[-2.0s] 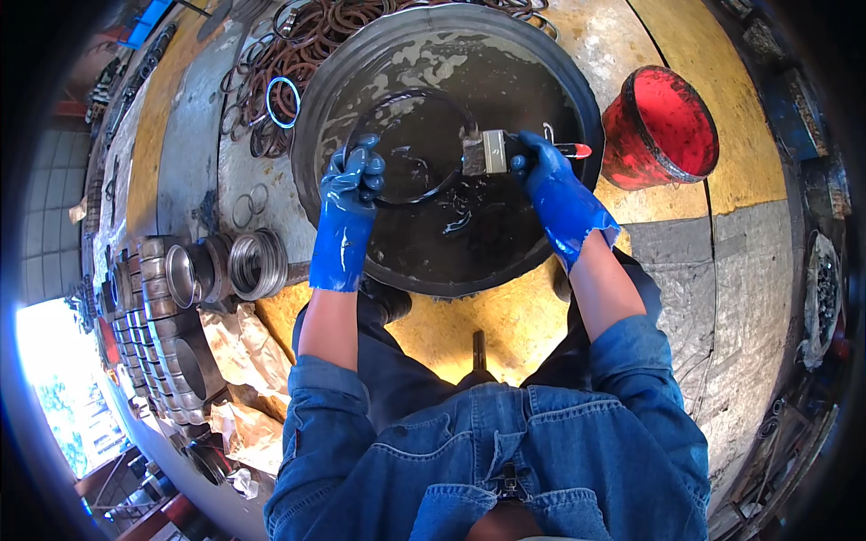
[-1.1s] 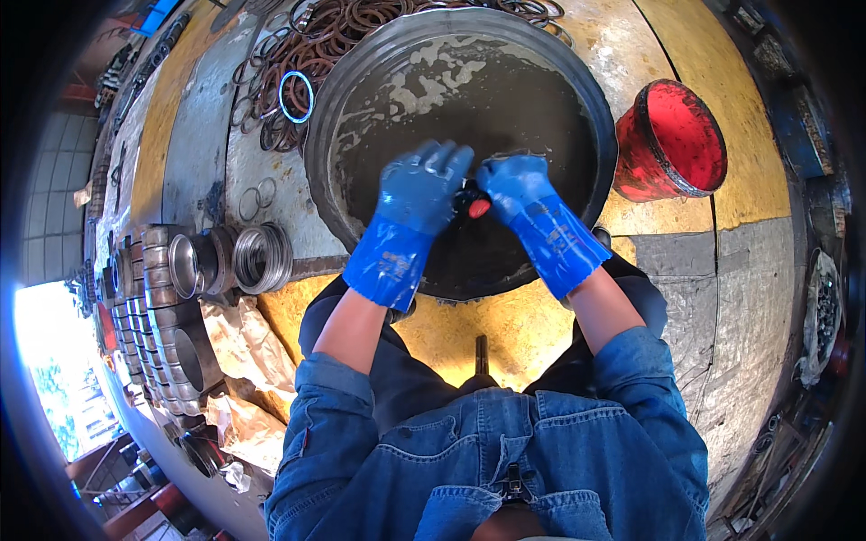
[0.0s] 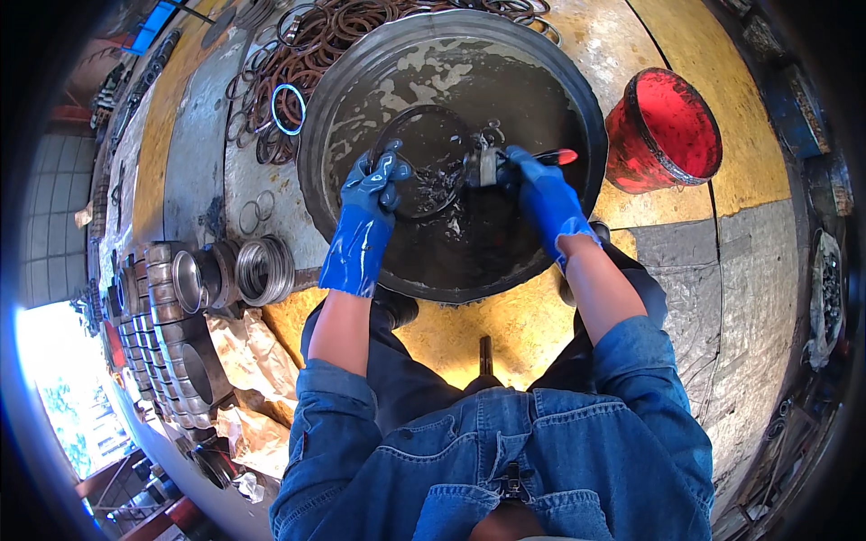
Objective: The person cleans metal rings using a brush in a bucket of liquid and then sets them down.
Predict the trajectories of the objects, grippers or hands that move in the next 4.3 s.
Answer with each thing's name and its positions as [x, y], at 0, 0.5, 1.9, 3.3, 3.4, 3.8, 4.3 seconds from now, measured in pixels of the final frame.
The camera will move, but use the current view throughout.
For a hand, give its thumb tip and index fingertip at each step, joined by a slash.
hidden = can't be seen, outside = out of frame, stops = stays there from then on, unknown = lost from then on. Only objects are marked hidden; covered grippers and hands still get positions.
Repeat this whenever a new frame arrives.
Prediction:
paintbrush with red-tipped black handle: [507, 165] [479, 162] [456, 185] [445, 150] [470, 137] [487, 170] [491, 166]
dark metal ring: [425, 162] [433, 162] [415, 169] [425, 188] [439, 181] [414, 170] [423, 162]
left hand: [390, 161]/[393, 144] [414, 157]/[419, 145] [408, 169]/[396, 160] [406, 173]/[416, 159] [418, 171]/[428, 156] [385, 161]/[395, 148] [396, 159]/[406, 143]
right hand: [511, 156]/[506, 159] [474, 165]/[471, 150] [455, 196]/[454, 196] [432, 150]/[427, 137] [462, 137]/[457, 130] [474, 164]/[477, 170] [477, 165]/[479, 175]

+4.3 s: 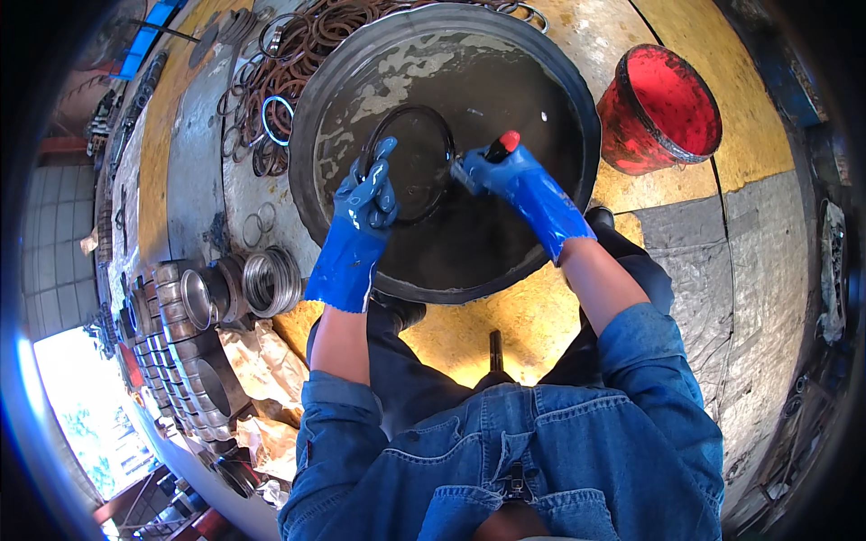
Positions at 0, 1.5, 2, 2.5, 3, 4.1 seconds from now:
paintbrush with red-tipped black handle: [480, 161] [504, 154] [470, 139] [468, 136] [472, 181] [455, 189]
dark metal ring: [409, 165] [425, 192] [424, 184] [406, 177] [405, 166] [417, 166]
left hand: [381, 165]/[390, 147] [406, 176]/[407, 167] [407, 178]/[408, 164] [376, 175]/[379, 156] [381, 170]/[384, 148] [393, 166]/[394, 150]
right hand: [465, 162]/[470, 170] [498, 155]/[507, 158] [458, 141]/[457, 137] [458, 144]/[455, 134] [463, 182]/[463, 192] [451, 178]/[450, 182]

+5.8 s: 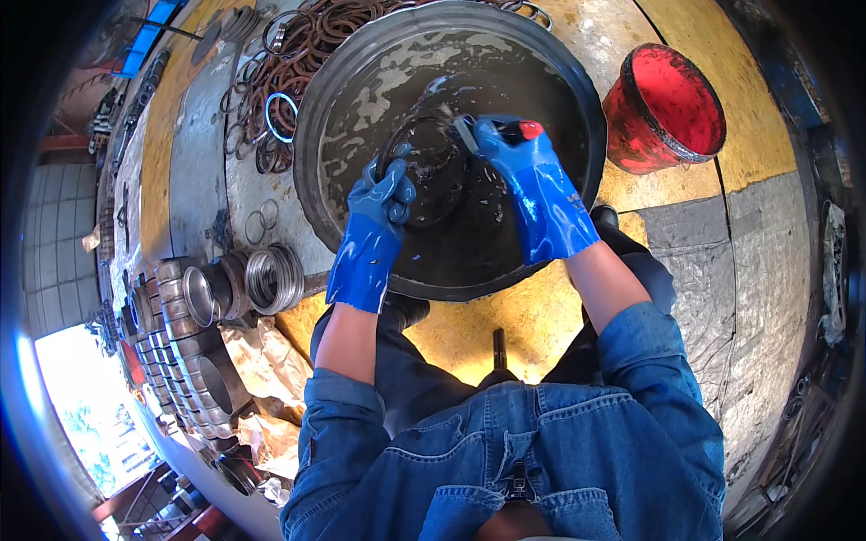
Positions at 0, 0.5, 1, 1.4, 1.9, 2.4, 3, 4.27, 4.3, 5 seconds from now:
paintbrush with red-tipped black handle: [490, 133] [479, 153] [481, 172] [456, 199] [462, 167] [459, 199] [475, 162] [488, 131] [488, 132] [495, 187]
dark metal ring: [422, 172] [413, 169] [417, 161] [417, 157] [434, 174] [450, 171] [403, 169] [433, 177] [428, 175] [395, 150]
left hand: [400, 164]/[403, 152] [389, 163]/[391, 150] [394, 161]/[399, 144] [398, 160]/[400, 144] [415, 170]/[421, 156] [429, 176]/[433, 160] [379, 160]/[385, 147] [395, 168]/[412, 155] [393, 168]/[410, 154] [360, 151]/[391, 142]
right hand: [482, 134]/[484, 133] [467, 159]/[468, 152] [470, 178]/[473, 175] [450, 200]/[445, 198] [467, 167]/[454, 144] [455, 186]/[450, 190] [471, 170]/[468, 165] [477, 135]/[475, 124] [480, 136]/[479, 129] [485, 186]/[487, 187]

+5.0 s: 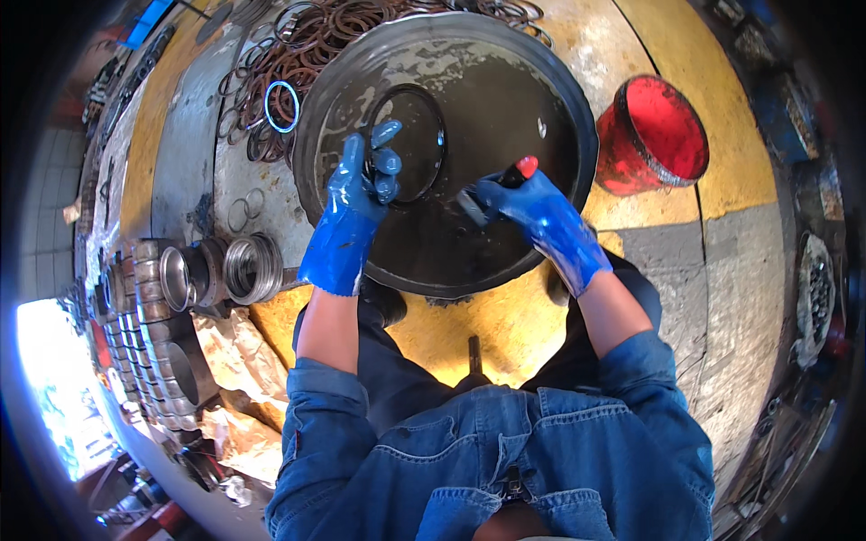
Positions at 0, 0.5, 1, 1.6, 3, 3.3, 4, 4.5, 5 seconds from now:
paintbrush with red-tipped black handle: [492, 191] [525, 142] [516, 158] [559, 114] [590, 111] [588, 113] [562, 108] [535, 131] [456, 158]
dark metal ring: [405, 143] [391, 140] [433, 160] [387, 20] hidden hidden hidden hidden hidden
dark metal ring: hidden hidden hidden hidden hidden hidden hidden [484, 198] [437, 206]
left hand: [372, 139]/[401, 135] [426, 188]/[425, 186] [449, 217]/[446, 211] [407, 68]/[404, 53] [478, 139]/[467, 133] [480, 172]/[480, 161] [470, 171]/[468, 160] [463, 173]/[461, 174] [411, 189]/[414, 186]
right hand: [484, 188]/[484, 191] [520, 150]/[516, 132] [514, 160]/[502, 146] [548, 114]/[544, 100] [584, 113]/[578, 107] [582, 110]/[576, 104] [559, 107]/[553, 106] [529, 130]/[526, 136] [451, 160]/[443, 159]

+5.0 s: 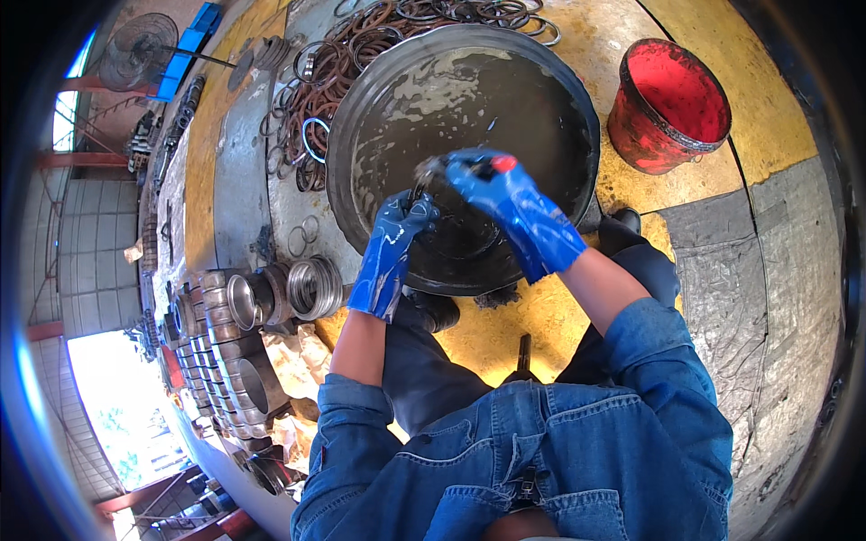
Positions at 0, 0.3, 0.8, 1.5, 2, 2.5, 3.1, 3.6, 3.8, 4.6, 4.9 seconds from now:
paintbrush with red-tipped black handle: [460, 166] [505, 164] [502, 146] [454, 210] [488, 255] [474, 149] [501, 188] [473, 206] [479, 176] [461, 211] [477, 172]
dark metal ring: [456, 214] [453, 201] [459, 191] [434, 213] [444, 210] [452, 180] [415, 173] [423, 177] [441, 192] [438, 177] [442, 182]
left hand: [429, 202]/[432, 199] [431, 198]/[431, 198] [450, 206]/[440, 195] [425, 193]/[436, 181] [431, 190]/[441, 186] [418, 178]/[428, 176] [363, 176]/[382, 172] [385, 171]/[401, 165] [420, 173]/[432, 172] stops
right hand: [454, 169]/[449, 170] [490, 155]/[492, 165] [486, 143]/[489, 153] [446, 210]/[435, 195] [488, 258]/[480, 251] [483, 143]/[475, 144] [498, 178]/[493, 184] [462, 200]/[465, 206] [484, 180]/[478, 169] [460, 198]/[458, 203] [472, 174]/[460, 157]

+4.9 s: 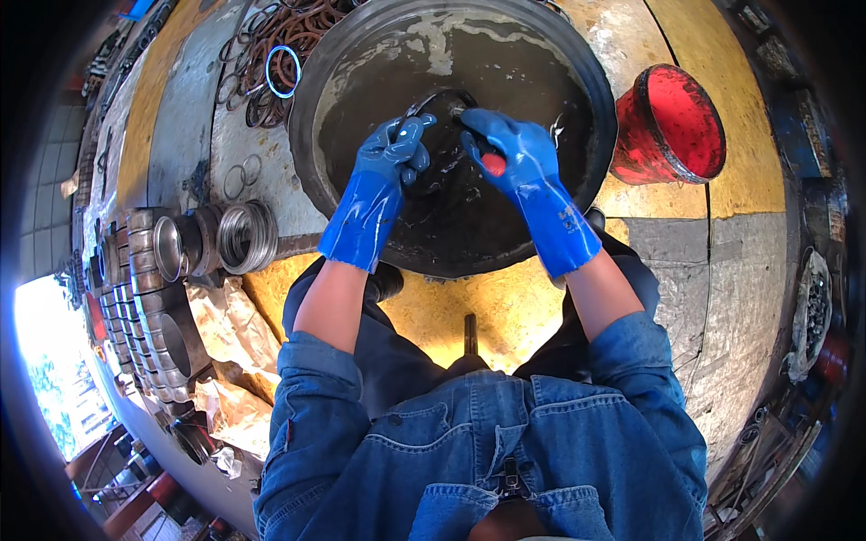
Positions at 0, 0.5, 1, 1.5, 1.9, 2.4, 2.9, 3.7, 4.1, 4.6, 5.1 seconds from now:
paintbrush with red-tipped black handle: [480, 141] [461, 176] [498, 159] [482, 172] [521, 130] [519, 140] [473, 139] [460, 163] [474, 132] [487, 139] [515, 119]
dark metal ring: [438, 142] [444, 132] [427, 110] [469, 153] [454, 154] [429, 141] [435, 148] [433, 130] [429, 141] [425, 138] [439, 149]
left hand: [422, 121]/[431, 122] [423, 122]/[431, 120] [344, 112]/[379, 97] [452, 171]/[453, 135] [433, 157]/[429, 148] [392, 133]/[397, 120] [415, 129]/[420, 121] [415, 123]/[419, 114] [414, 131]/[420, 122] [399, 131]/[406, 121] [418, 137]/[426, 123]
right hand: [474, 141]/[466, 120] [455, 160]/[448, 163] [484, 136]/[476, 143] [491, 159]/[490, 154] [517, 119]/[514, 123] [525, 122]/[516, 125] [482, 139]/[464, 116] [457, 164]/[460, 158] [474, 135]/[459, 110] [470, 136]/[459, 137] [513, 113]/[502, 113]

